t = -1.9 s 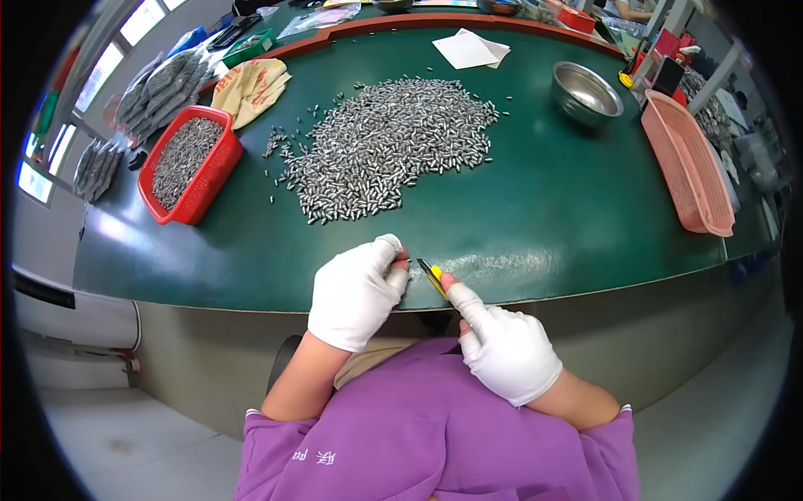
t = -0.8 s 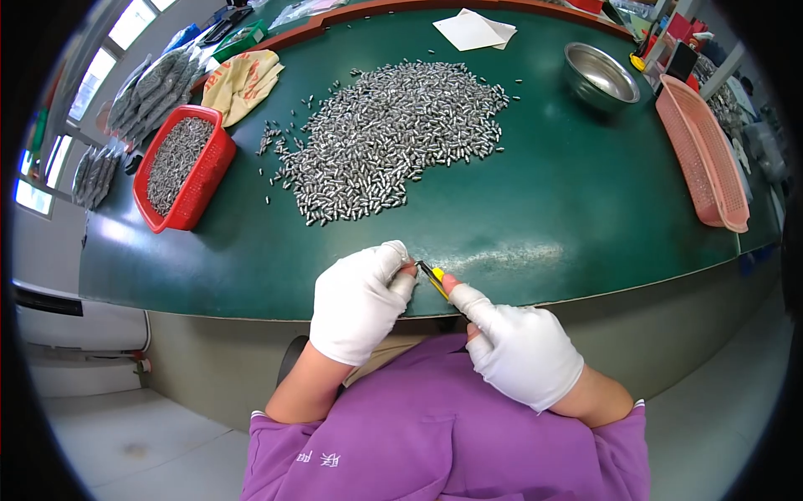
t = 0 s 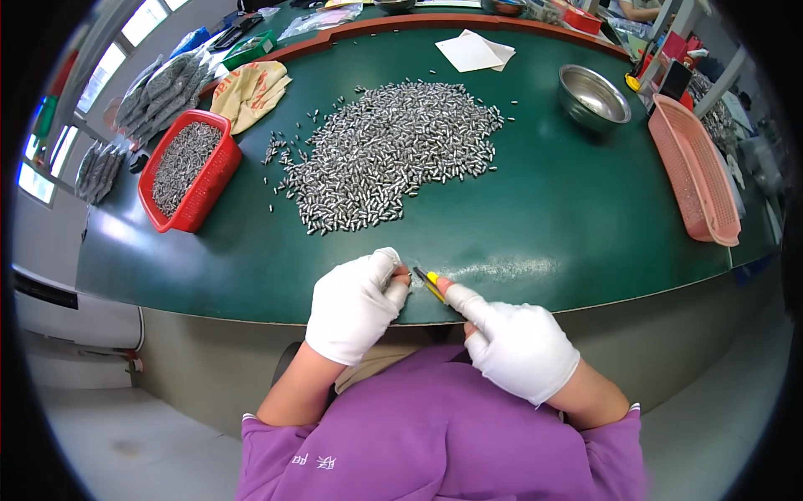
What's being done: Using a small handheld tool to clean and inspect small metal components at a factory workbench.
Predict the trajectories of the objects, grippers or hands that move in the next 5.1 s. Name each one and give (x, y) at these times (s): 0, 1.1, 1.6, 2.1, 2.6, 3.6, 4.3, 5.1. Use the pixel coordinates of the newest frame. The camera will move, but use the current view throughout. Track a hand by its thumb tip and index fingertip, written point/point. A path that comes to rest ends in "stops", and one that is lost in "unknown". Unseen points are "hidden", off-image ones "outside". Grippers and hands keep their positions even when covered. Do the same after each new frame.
yellow utility knife: (433, 286) (539, 201) (539, 201) (539, 201) (539, 201) (459, 314) (415, 298) (521, 193)
handful of small metal parts: (409, 273) hidden (390, 220) hidden hidden (396, 282) (395, 284) (345, 253)
left hand: (393, 280)/(391, 275) (379, 226)/(385, 220) (386, 226)/(388, 226) (378, 220)/(386, 222) (384, 234)/(387, 235) (388, 287)/(385, 281) (385, 291)/(383, 287) (341, 245)/(347, 251)
right hand: (476, 327)/(451, 277) (426, 203)/(427, 195) (406, 222)/(403, 208) (404, 231)/(395, 216) (456, 177)/(446, 148) (469, 349)/(469, 292) (448, 346)/(428, 296) (551, 236)/(531, 197)

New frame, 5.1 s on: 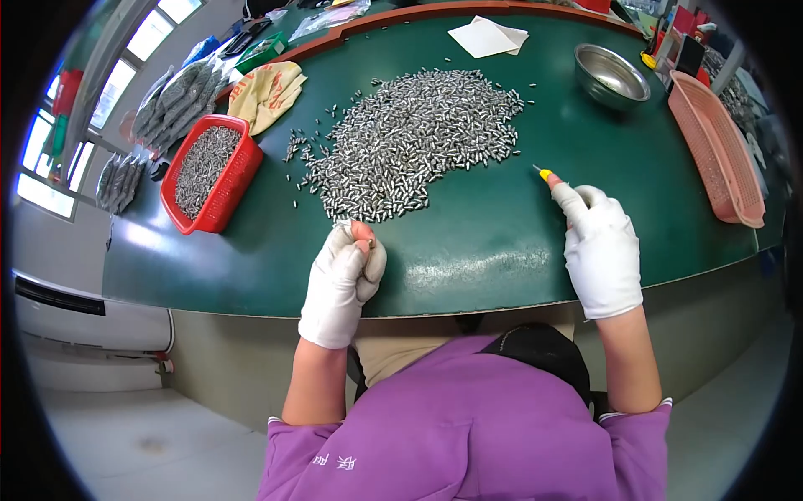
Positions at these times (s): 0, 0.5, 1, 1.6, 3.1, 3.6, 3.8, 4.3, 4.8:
yellow utility knife: (547, 177) (567, 201) (567, 201) (559, 195) (462, 290) (561, 192) (578, 207) stops
handful of small metal parts: (371, 244) (373, 244) (403, 257) (435, 270) (436, 279) (429, 275) (442, 279) hidden hidden
left hand: (367, 235)/(373, 242) (366, 222)/(379, 224) (434, 264)/(433, 263) (429, 277)/(425, 273) (424, 284)/(421, 282) (426, 274)/(424, 273) (439, 280)/(438, 278) (448, 285)/(449, 286) (379, 239)/(389, 245)
right hand: (579, 220)/(558, 181) (440, 204)/(439, 200) (445, 265)/(452, 250) (571, 210)/(581, 183) (497, 348)/(475, 295) (573, 237)/(561, 198) (493, 275)/(490, 243) (456, 293)/(456, 277) (440, 213)/(433, 206)

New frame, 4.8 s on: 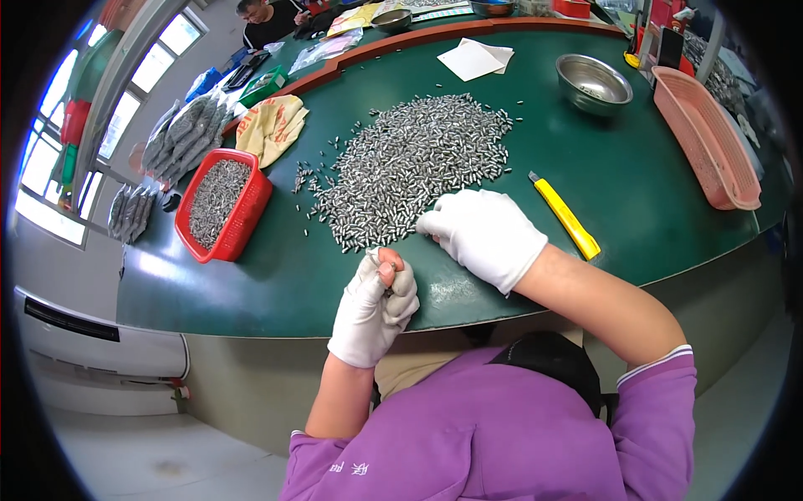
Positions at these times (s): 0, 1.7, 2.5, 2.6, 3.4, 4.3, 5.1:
yellow utility knife: (566, 217) (509, 318) (463, 301) (461, 301) (565, 228) stops
handful of small metal parts: hidden (440, 290) (442, 294) (441, 295) (444, 302) hidden (393, 279)
left hand: (384, 261)/(394, 266) (434, 296)/(432, 290) (435, 300)/(432, 296) (435, 300)/(431, 297) (440, 305)/(439, 302) (446, 306)/(454, 310) (384, 263)/(389, 255)
right hand: (440, 234)/(434, 228) (513, 340)/(515, 293) (498, 346)/(477, 299) (499, 346)/(476, 300) (497, 298)/(490, 272) (471, 322)/(466, 309) (430, 224)/(435, 219)

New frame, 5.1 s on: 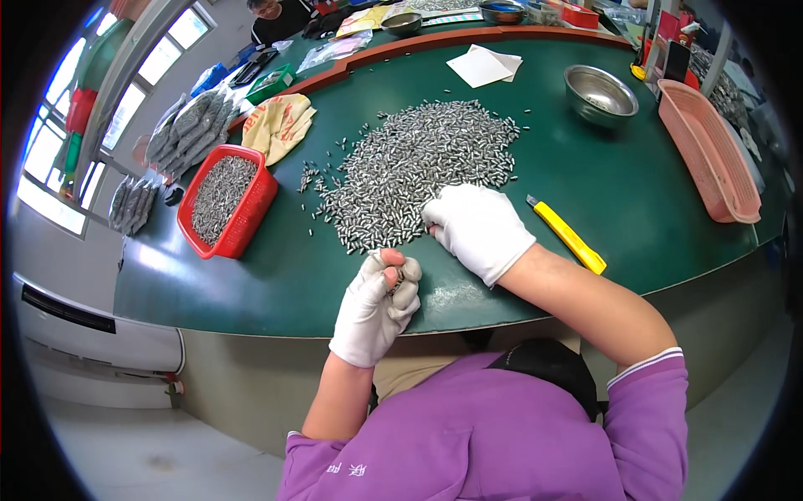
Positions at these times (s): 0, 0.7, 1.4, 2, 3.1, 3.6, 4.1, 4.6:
yellow utility knife: (567, 234) (567, 234) (560, 229) (544, 301) (466, 306) (588, 188) (598, 208) (598, 208)
handful of small metal parts: (397, 282) (404, 290) (411, 297) (443, 292) (444, 295) (400, 289) (444, 263) hidden
left hand: (388, 266)/(394, 257) (434, 288)/(429, 280) (430, 288)/(425, 288) (437, 295)/(436, 288) (435, 303)/(431, 299) (427, 285)/(424, 281) (444, 264)/(438, 263) (423, 247)/(418, 256)
right hand: (434, 228)/(439, 224) (446, 290)/(445, 274) (560, 247)/(570, 214) (541, 324)/(545, 276) (511, 348)/(481, 307) (601, 228)/(600, 195) (457, 265)/(455, 252) (439, 257)/(439, 242)

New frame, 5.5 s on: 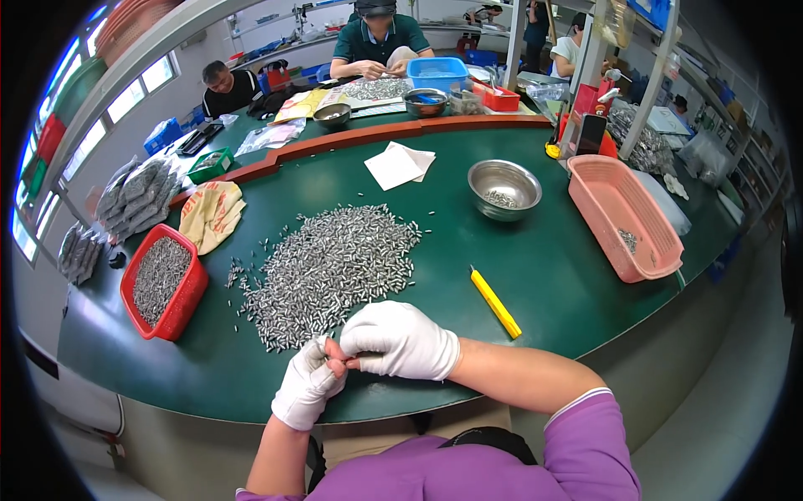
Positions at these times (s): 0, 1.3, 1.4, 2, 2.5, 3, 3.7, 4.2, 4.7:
handful of small metal parts: hidden hidden hidden (324, 339) (310, 358) (338, 347) (336, 345) (334, 344) hidden
left hand: (337, 363)/(335, 357) (314, 351)/(322, 348) (316, 348)/(326, 346) (318, 341)/(328, 344) (301, 339)/(314, 343) (332, 347)/(335, 340) (325, 343)/(331, 348) stops
right hand: (349, 370)/(347, 354) (331, 355)/(325, 343) (335, 353)/(326, 339) (349, 334)/(338, 325) (365, 323)/(358, 318) (346, 344)/(341, 337) (346, 346)/(342, 335) (346, 348)/(343, 335) (345, 346)/(336, 335)

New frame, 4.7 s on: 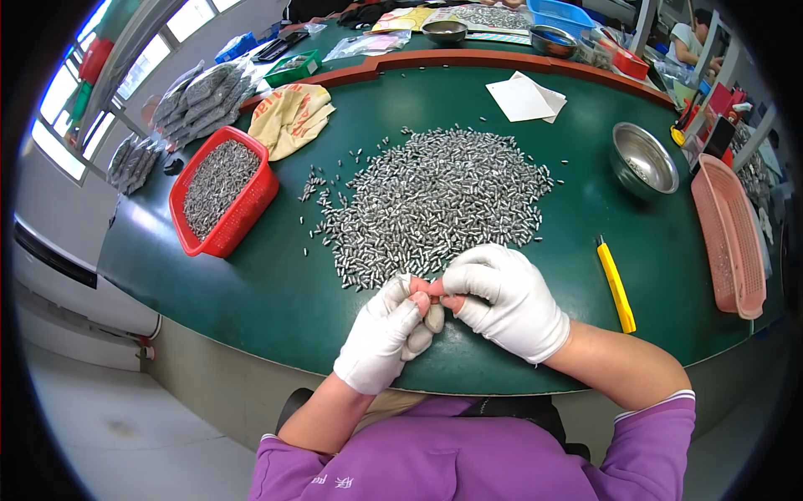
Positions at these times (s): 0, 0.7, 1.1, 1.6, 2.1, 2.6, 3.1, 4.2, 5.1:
yellow utility knife: (616, 286) (616, 286) (616, 286) (616, 286) (609, 271) (490, 263) (499, 252) (452, 315) (464, 337)
handful of small metal parts: hidden hidden hidden (420, 309) (434, 314) (447, 319) hidden (431, 322) (430, 324)
left hand: (422, 290)/(427, 298) (413, 288)/(421, 297) (408, 295)/(415, 301) (421, 305)/(416, 306) (428, 332)/(421, 324) (437, 323)/(440, 314) (455, 332)/(461, 322) (429, 330)/(427, 319) (425, 330)/(418, 329)
right hand: (448, 301)/(441, 286) (444, 304)/(440, 292) (444, 305)/(440, 291) (443, 300)/(435, 284) (611, 296)/(628, 263) (520, 275)/(519, 259) (501, 277)/(506, 244) (476, 326)/(466, 308) (471, 340)/(467, 333)

